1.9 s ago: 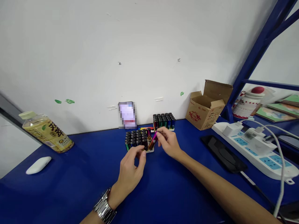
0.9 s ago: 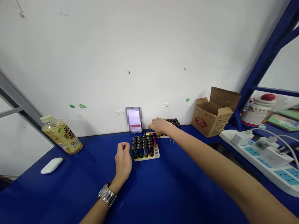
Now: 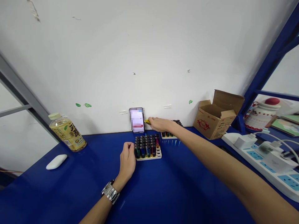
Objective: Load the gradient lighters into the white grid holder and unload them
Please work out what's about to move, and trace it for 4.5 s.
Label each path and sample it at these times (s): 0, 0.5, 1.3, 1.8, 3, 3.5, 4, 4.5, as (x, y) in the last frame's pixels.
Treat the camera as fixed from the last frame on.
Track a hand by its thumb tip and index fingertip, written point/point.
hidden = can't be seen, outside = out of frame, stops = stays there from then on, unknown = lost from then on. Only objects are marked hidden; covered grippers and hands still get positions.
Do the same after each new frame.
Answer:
white-yellow gradient lighter: (148, 121) (171, 144) (168, 133) (172, 138) (174, 144) stops
right hand: (152, 125)/(151, 125) (173, 146)/(175, 148) (163, 137)/(171, 135) (167, 140)/(171, 142) (174, 136)/(173, 146) (177, 133)/(170, 139) (173, 136)/(174, 146) (172, 135)/(172, 145)

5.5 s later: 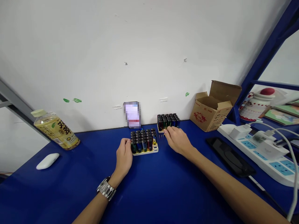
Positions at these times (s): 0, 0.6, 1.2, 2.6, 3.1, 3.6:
red-yellow gradient lighter: hidden (165, 135) (173, 137) (159, 141) (156, 141) (155, 141)
left hand: (128, 139)/(132, 144) (129, 139)/(132, 144) (129, 139)/(131, 144) (128, 139)/(132, 144) (128, 139)/(132, 144) (126, 138)/(130, 136)
right hand: (164, 133)/(166, 137) (163, 134)/(166, 133) (169, 128)/(173, 141) (159, 138)/(162, 142) (151, 144)/(155, 145) (161, 131)/(155, 134)

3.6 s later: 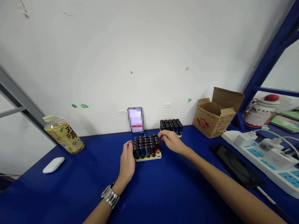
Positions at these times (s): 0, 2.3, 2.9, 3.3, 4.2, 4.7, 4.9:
white grid lighter holder: (148, 152) (148, 152) (148, 152) (148, 152) (162, 149) stops
blue gradient lighter: hidden hidden (165, 141) (159, 145) hidden hidden hidden
red and green gradient lighter pair: hidden hidden hidden hidden (154, 148) (150, 145) (142, 139)
left hand: (130, 143)/(133, 141) (139, 135)/(141, 133) (140, 135)/(141, 133) (135, 134)/(137, 128) (154, 148)/(153, 149) (154, 144)/(152, 143) (146, 140)/(144, 141)

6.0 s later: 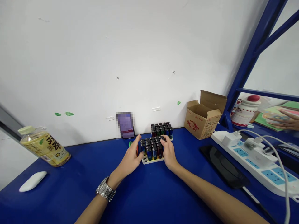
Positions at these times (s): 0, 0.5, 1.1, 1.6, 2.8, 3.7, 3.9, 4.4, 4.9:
bunch of blue-yellow and white-yellow lighters: (143, 146) (140, 141) (121, 150) (123, 152) (123, 151) (125, 149) stops
pink and blue gradient lighter pair: hidden hidden hidden hidden hidden hidden hidden (135, 148) (139, 153)
left hand: (142, 149)/(141, 135) (142, 140)/(141, 133) (124, 144)/(121, 149) (123, 129)/(128, 128) (122, 145)/(117, 143) (149, 155)/(148, 154) (144, 150)/(146, 153) (139, 147)/(136, 145) (143, 148)/(138, 150)

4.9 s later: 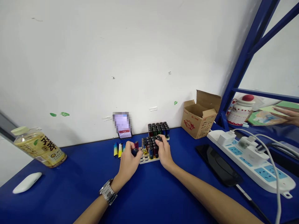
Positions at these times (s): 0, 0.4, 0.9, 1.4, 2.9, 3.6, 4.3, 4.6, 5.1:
pink and blue gradient lighter pair: (134, 152) (131, 164) (128, 167) (115, 162) (111, 164) stops
white-yellow gradient lighter: hidden hidden hidden hidden (144, 148) (144, 148) (132, 168) hidden hidden
left hand: (139, 148)/(134, 150) (133, 158)/(130, 161) (133, 170)/(128, 156) (118, 172)/(119, 158) (127, 159)/(126, 159) (129, 156)/(126, 158) (133, 155)/(131, 163) (142, 151)/(142, 156) (151, 154)/(150, 154)

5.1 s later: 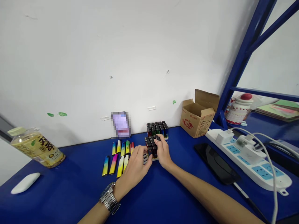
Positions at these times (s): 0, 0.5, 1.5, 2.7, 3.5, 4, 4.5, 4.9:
bunch of red, pink and yellow lighters: (149, 149) (141, 151) (132, 142) (141, 143) (143, 143) stops
bunch of blue-yellow gradient lighters: hidden hidden (149, 145) (149, 145) (149, 145) (142, 137) (103, 153) (107, 149)
left hand: (150, 154)/(149, 153) (145, 150)/(143, 149) (136, 137)/(131, 141) (143, 135)/(142, 139) (140, 139)/(145, 137) (146, 137)/(146, 135) (107, 145)/(103, 149) (108, 142)/(108, 145)

